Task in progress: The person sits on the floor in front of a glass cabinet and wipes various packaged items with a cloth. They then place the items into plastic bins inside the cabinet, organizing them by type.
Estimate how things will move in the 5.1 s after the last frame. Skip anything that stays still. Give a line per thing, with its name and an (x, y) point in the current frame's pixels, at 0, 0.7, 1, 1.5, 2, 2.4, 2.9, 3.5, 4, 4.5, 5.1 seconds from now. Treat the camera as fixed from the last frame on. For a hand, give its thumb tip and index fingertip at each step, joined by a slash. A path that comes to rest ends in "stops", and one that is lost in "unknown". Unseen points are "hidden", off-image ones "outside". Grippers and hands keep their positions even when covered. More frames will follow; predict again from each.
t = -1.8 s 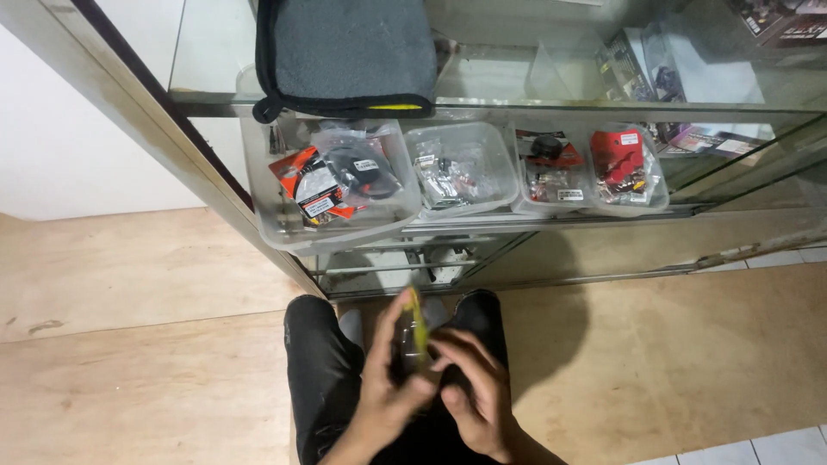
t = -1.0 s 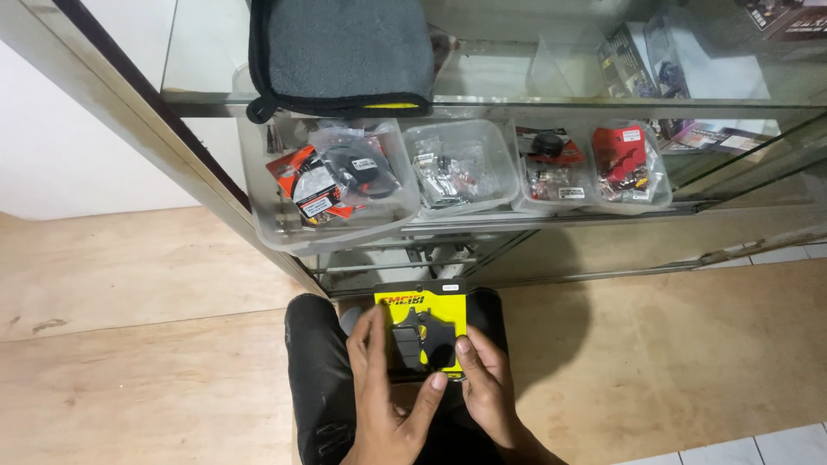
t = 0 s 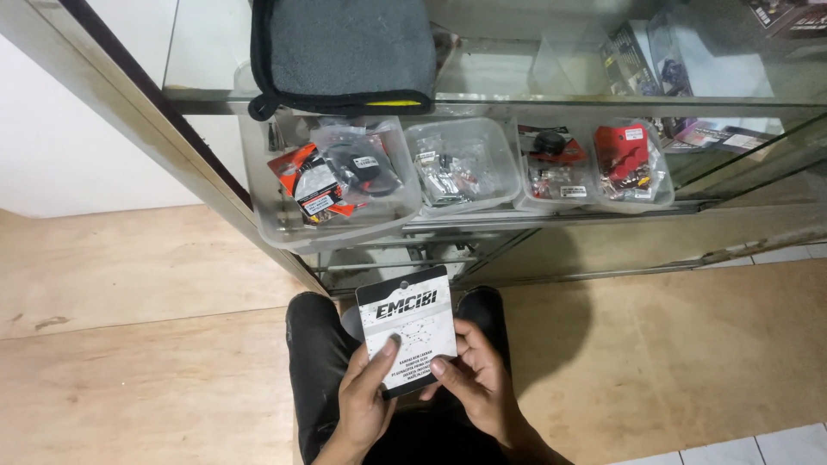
yellow brake pad package: (408, 331) (388, 318) (399, 326) (408, 289) (323, 128) (303, 129) stops
orange-white package with round black cap: (549, 143) (549, 143) (549, 143) (549, 143) (549, 143) (549, 143) (549, 143) (593, 136) (440, 336) (426, 354) (418, 339)
left hand: (388, 347)/(413, 328) (348, 341)/(388, 320) (350, 336)/(391, 313) (342, 333)/(377, 307) (355, 342)/(330, 318) (355, 351)/(331, 317) (356, 352)/(334, 318) (356, 347)/(335, 316) (409, 360)/(425, 339) (408, 355)/(408, 326) (383, 343)/(407, 329)
right hand: (434, 366)/(434, 324) (393, 402)/(405, 360) (448, 349)/(445, 326) (463, 315)/(445, 298) (361, 116)/(348, 112) (379, 163)/(384, 120) (578, 162)/(573, 120) (587, 146)/(600, 116) (445, 344)/(450, 336) (460, 345)/(451, 314) (449, 350)/(460, 322)

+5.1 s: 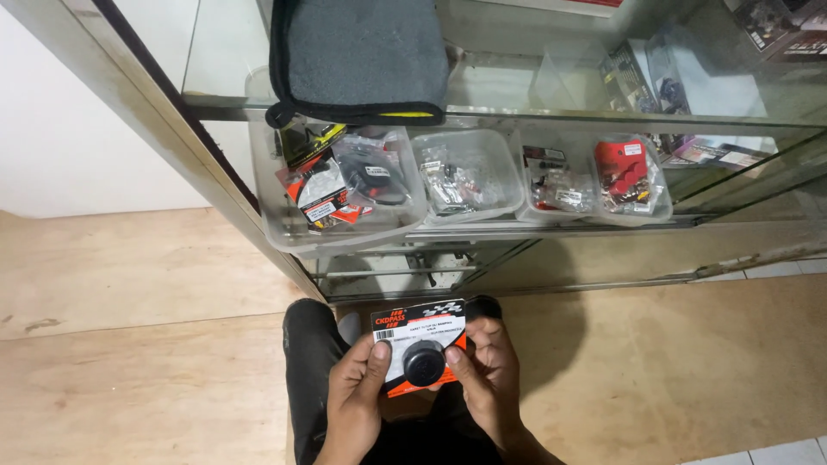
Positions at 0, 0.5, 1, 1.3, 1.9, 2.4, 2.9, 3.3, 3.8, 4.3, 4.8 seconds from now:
orange-white package with round black cap: (420, 346) (420, 347) (423, 345) (427, 339) (403, 348) (392, 342) (356, 165) (302, 205) stops
red blister pack of rollers: (623, 169) (623, 169) (623, 169) (623, 169) (623, 169) (623, 169) (623, 169) (623, 169) (631, 162) (678, 157) (473, 287)
left hand: (385, 350)/(409, 335) (385, 348)/(407, 336) (387, 346)/(414, 331) (396, 353)/(416, 334) (367, 358)/(383, 306) (350, 345)/(410, 304) (357, 344)/(328, 321) (355, 347)/(336, 330) (362, 348)/(343, 335) (362, 354)/(343, 332) (391, 322)/(391, 300)
right hand: (451, 357)/(462, 329) (451, 356)/(431, 345) (453, 353)/(436, 345) (456, 349)/(438, 345) (425, 380)/(435, 375) (416, 378)/(422, 366) (392, 174)/(383, 151) (360, 194)/(382, 140) (640, 185)/(658, 165) (654, 166)/(693, 151) (488, 312)/(488, 285)

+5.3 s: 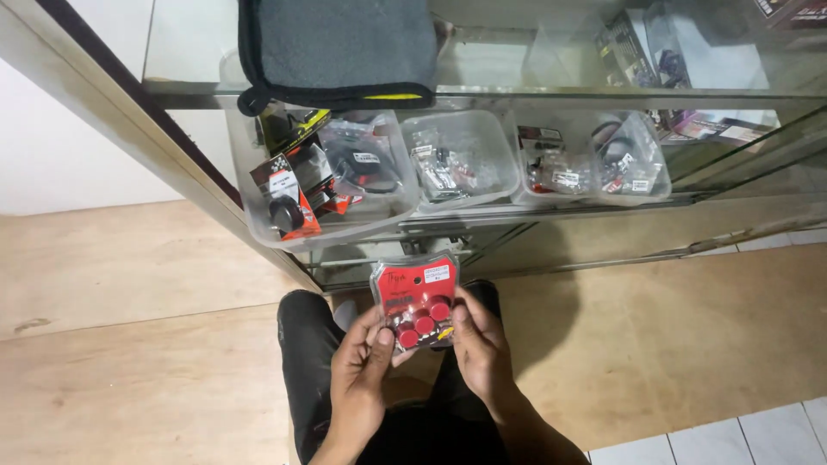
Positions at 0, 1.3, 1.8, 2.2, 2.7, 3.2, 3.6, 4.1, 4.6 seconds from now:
red blister pack of rollers: (416, 305) (414, 312) (404, 333) (416, 321) (374, 343) (358, 301) (331, 158) (360, 162) (360, 162)
left hand: (387, 336)/(395, 304) (411, 379)/(401, 313) (362, 332)/(408, 314) (377, 336)/(372, 292) (345, 343)/(396, 327) (315, 358)/(364, 311) (321, 338)/(371, 302) (322, 341)/(362, 318) (352, 342)/(376, 323)
right hand: (458, 313)/(441, 281) (423, 355)/(424, 331) (442, 343)/(440, 319) (450, 334)/(457, 320) (370, 425)/(371, 349) (365, 369)/(359, 305) (325, 198)/(327, 142) (454, 227)/(452, 196) (546, 155)/(544, 156)

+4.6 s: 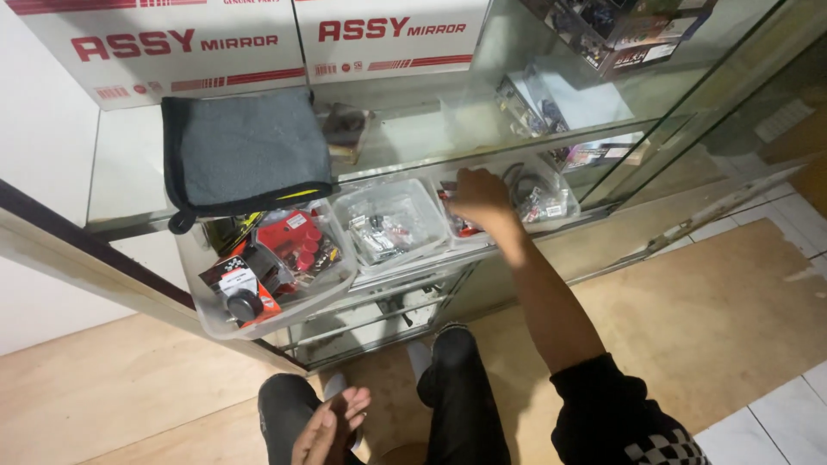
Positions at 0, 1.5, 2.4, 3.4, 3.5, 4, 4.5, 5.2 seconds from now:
orange-white package with small ribbed part: (456, 201) (395, 369) (422, 406) (387, 373) (387, 372) (370, 365) (261, 265) (231, 297)
left hand: (328, 418)/(351, 393) (379, 410)/(376, 372) (373, 448)/(401, 402) (379, 408)/(383, 379) (379, 409)/(383, 380) (367, 410)/(367, 377) (328, 416)/(297, 402) (321, 426)/(292, 406)
right hand: (469, 206)/(468, 207) (424, 391)/(415, 365) (426, 370)/(408, 368) (417, 379)/(409, 374) (417, 378)/(409, 373) (407, 377)/(394, 362) (294, 272)/(288, 255) (305, 266)/(307, 242)

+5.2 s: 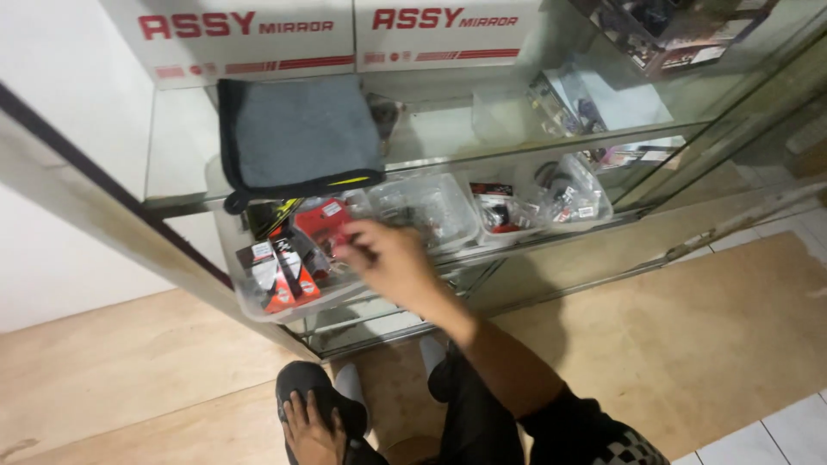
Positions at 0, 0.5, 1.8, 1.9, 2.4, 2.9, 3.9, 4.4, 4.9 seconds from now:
orange-white package with black switch: (494, 207) (488, 212) (407, 359) (398, 354) (407, 354) (410, 355) (380, 267) (283, 210) (270, 215)
left hand: (335, 412)/(309, 392) (335, 412)/(305, 392) (392, 392)/(398, 366) (385, 389)/(387, 363) (379, 389)/(406, 372) (382, 391)/(408, 368) (364, 390)/(375, 359) (348, 403)/(358, 376) (364, 405)/(375, 382)
right hand: (340, 253)/(343, 230) (497, 202)/(474, 187) (445, 327)/(440, 289) (447, 351)/(437, 321) (449, 357)/(435, 357) (450, 358)/(435, 358) (414, 286)/(403, 270) (310, 213)/(308, 210) (505, 284)/(498, 258)

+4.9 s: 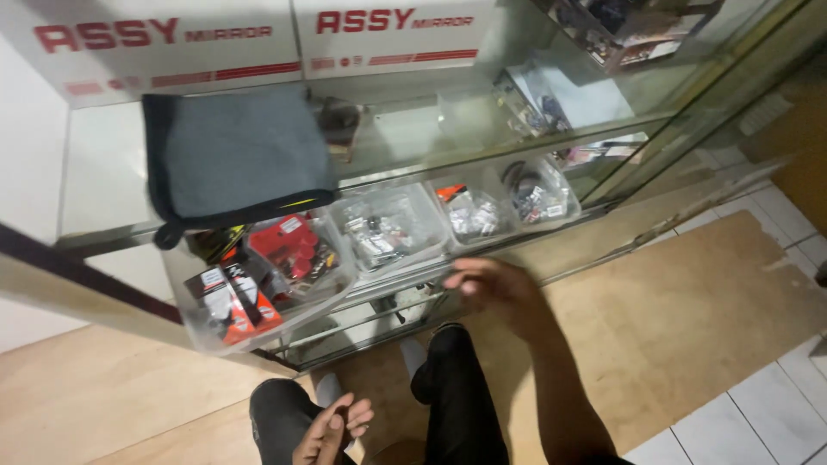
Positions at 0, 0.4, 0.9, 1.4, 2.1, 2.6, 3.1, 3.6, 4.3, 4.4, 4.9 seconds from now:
clear bag with coiled cable: (535, 191) (535, 191) (532, 186) (484, 291) (378, 373) (385, 370) (362, 389) (323, 256) (290, 246) stops
left hand: (335, 424)/(347, 399) (362, 422)/(374, 403) (366, 421)/(377, 404) (375, 406)/(382, 379) (366, 409)/(374, 388) (371, 424)/(341, 371) (343, 412)/(375, 386) (323, 422)/(342, 372) (330, 415)/(342, 385) (334, 420)/(346, 390) (367, 416)/(380, 396)
right hand: (465, 292)/(457, 265) (548, 196)/(525, 164) (555, 169)/(539, 137) (516, 284)/(507, 273) (412, 376)/(395, 361) (409, 384)/(421, 375) (404, 395)/(408, 361) (361, 270)/(356, 238) (332, 234)/(328, 197) (376, 246)/(377, 209) (506, 198)/(524, 162)

